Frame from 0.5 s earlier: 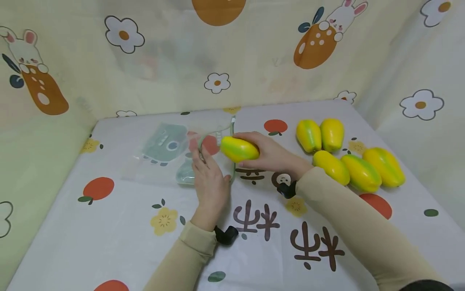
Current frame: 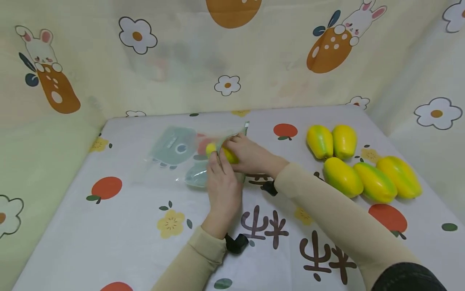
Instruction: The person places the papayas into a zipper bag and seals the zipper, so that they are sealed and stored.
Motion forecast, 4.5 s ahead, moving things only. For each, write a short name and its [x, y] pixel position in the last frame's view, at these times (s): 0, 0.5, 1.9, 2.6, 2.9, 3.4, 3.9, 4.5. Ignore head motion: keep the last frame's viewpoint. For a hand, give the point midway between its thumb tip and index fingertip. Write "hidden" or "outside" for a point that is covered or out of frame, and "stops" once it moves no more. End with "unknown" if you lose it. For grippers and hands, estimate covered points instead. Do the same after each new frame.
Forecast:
clear zipper bag: [190, 158] [192, 156] [199, 151] stops
yellow-green papaya: [222, 153] [204, 148] [202, 133] stops
yellow-green papaya: [343, 177] [343, 177] [343, 177] [343, 177] [343, 179] [338, 176] [306, 164] [237, 154]
right hand: [232, 157] [214, 148] [232, 149] [347, 158] [356, 174] [343, 179] [314, 165] [245, 155]

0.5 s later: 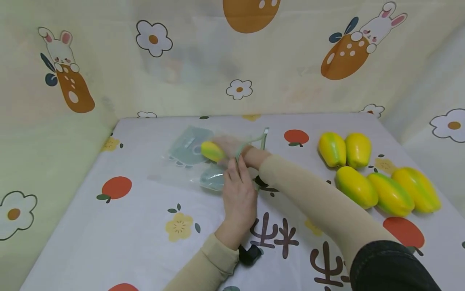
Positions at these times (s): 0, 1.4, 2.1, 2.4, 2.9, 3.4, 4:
clear zipper bag: [203, 159] [211, 155] stops
yellow-green papaya: [214, 151] [214, 137] stops
yellow-green papaya: [356, 187] [356, 187] [356, 187] [357, 188] [351, 185] [319, 171] [248, 159]
right hand: [225, 152] [243, 154] [363, 168] [372, 184] [357, 189] [328, 173] [256, 161]

